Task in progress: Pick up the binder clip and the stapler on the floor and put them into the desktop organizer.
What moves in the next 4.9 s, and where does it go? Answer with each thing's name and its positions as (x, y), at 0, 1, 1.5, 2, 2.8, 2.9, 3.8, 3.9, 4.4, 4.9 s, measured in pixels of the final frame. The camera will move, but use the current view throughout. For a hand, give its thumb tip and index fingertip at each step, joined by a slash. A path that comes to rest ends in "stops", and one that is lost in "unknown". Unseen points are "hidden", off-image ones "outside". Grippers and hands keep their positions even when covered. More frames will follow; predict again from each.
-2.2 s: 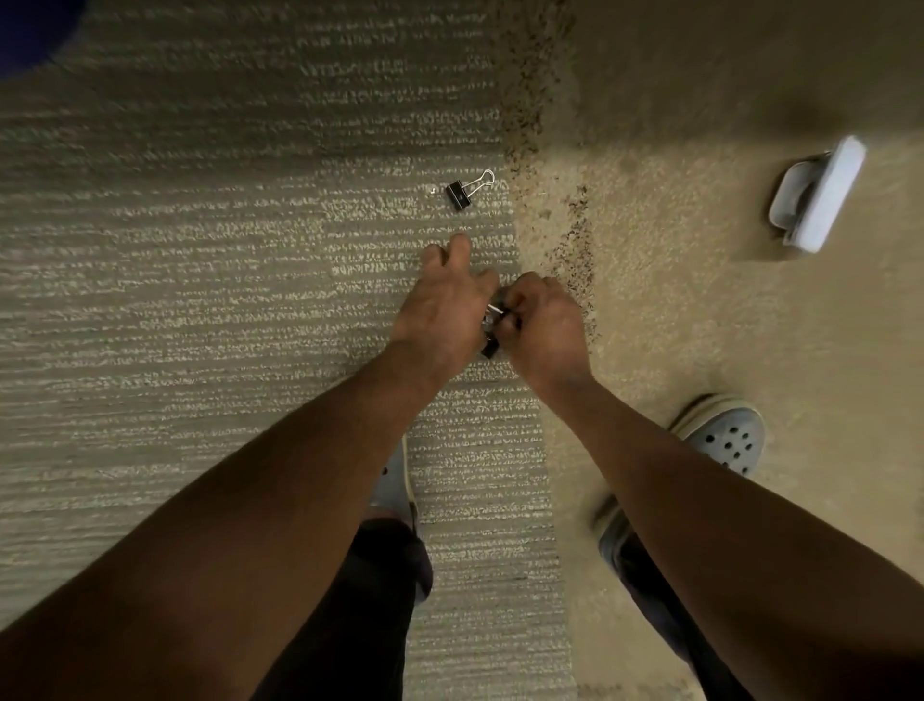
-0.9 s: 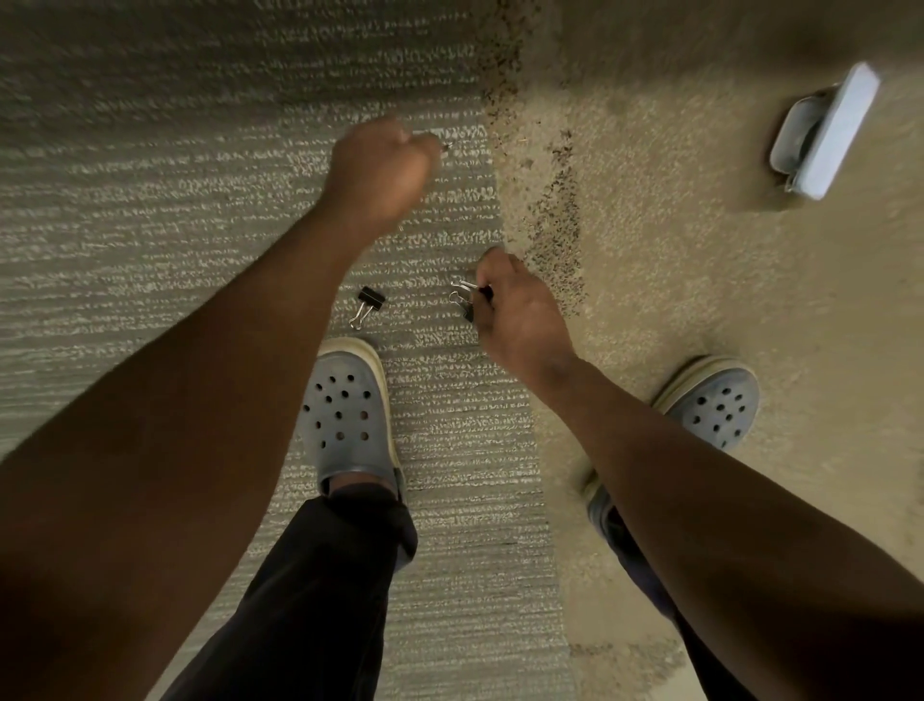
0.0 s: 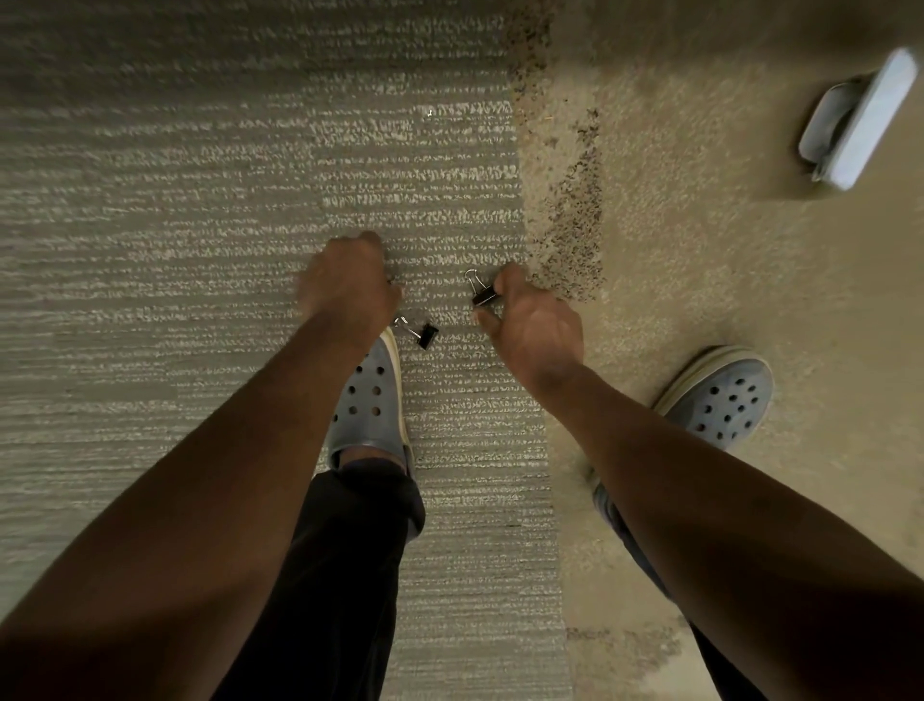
bunch of black binder clips: (484, 295) (477, 342) (503, 337) (520, 308) (513, 200) (507, 212) hidden hidden hidden hidden
black binder clip: (424, 334) (424, 334) (430, 307) (436, 271) hidden hidden hidden hidden hidden hidden
left hand: (398, 284)/(370, 258) (364, 196)/(374, 259) (425, 343)/(438, 305) (450, 243)/(451, 265) (531, 130)/(553, 168) (526, 148)/(541, 182) unknown
right hand: (484, 303)/(503, 279) (477, 325)/(472, 329) (501, 315)/(499, 317) (528, 287)/(506, 286) (723, 136)/(720, 121) (794, 140)/(832, 126) unknown

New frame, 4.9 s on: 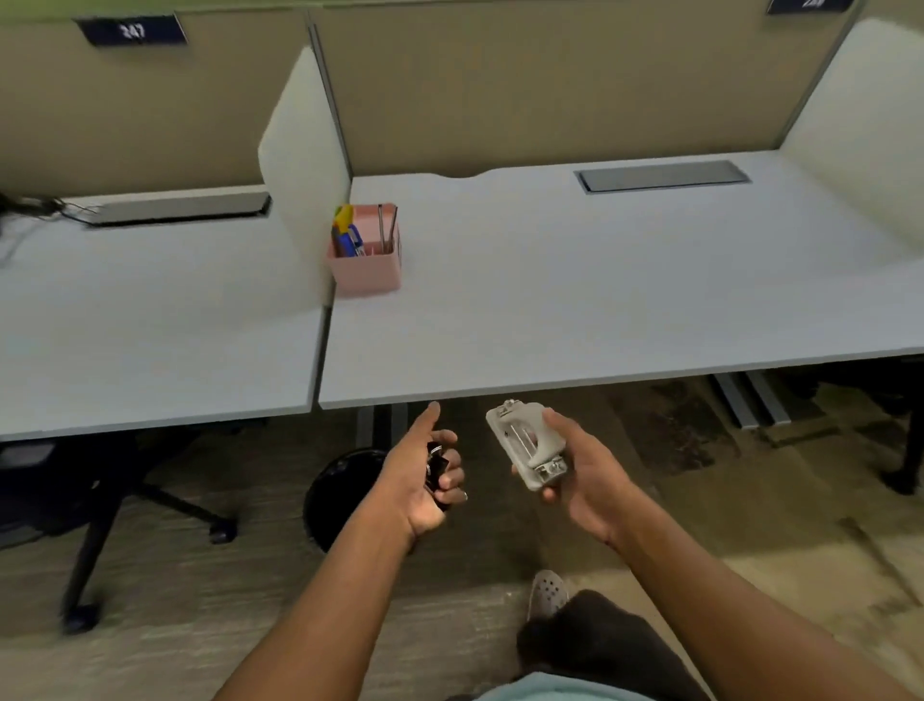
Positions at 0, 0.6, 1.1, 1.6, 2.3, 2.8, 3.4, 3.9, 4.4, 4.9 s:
bunch of black binder clips: (436, 471) (394, 325) (360, 271) (335, 247) (339, 230) (357, 194) (402, 212) (435, 225) (424, 257) (418, 259)
light gray hole-punch-style stapler: (527, 444) (444, 276) (430, 180) (379, 208) stops
left hand: (445, 406)/(456, 440) (401, 275)/(412, 297) (361, 231)/(372, 243) (334, 211)/(346, 219) (338, 199)/(350, 204) (350, 173)/(358, 175) (406, 207)/(402, 192) (344, 179)/(337, 174) (375, 254)/(340, 233) (370, 253)/(340, 235)
right hand: (543, 412)/(513, 432) (451, 264)/(448, 285) (437, 172)/(433, 182) (386, 204)/(387, 214) (381, 195)/(395, 209) (365, 183)/(351, 190) (391, 190)/(373, 186) (428, 205)/(432, 211) (406, 239)/(403, 244) (403, 242)/(400, 247)

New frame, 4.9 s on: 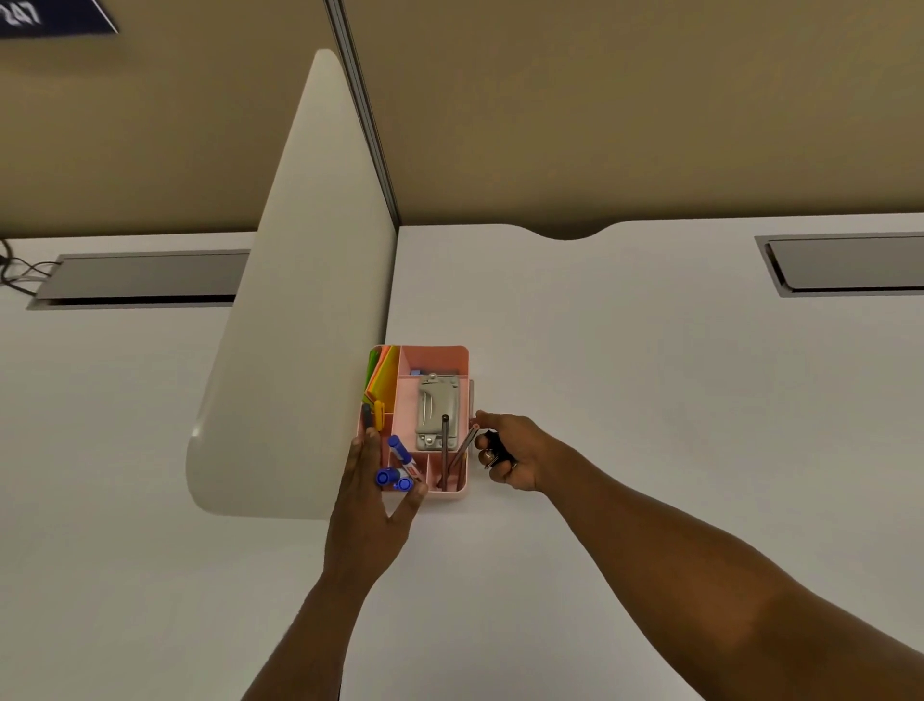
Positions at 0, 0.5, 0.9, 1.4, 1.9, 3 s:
bunch of black binder clips: (498, 449) (551, 455) (535, 450) (526, 403) (486, 415) hidden
clear plastic organizer drawer: (471, 412) (500, 423) (489, 420) (488, 418) (488, 418) hidden
right hand: (475, 423)/(471, 434) (519, 429)/(517, 439) (510, 414)/(501, 432) (525, 372)/(514, 383) (523, 377)/(498, 375) (513, 441)/(504, 430)

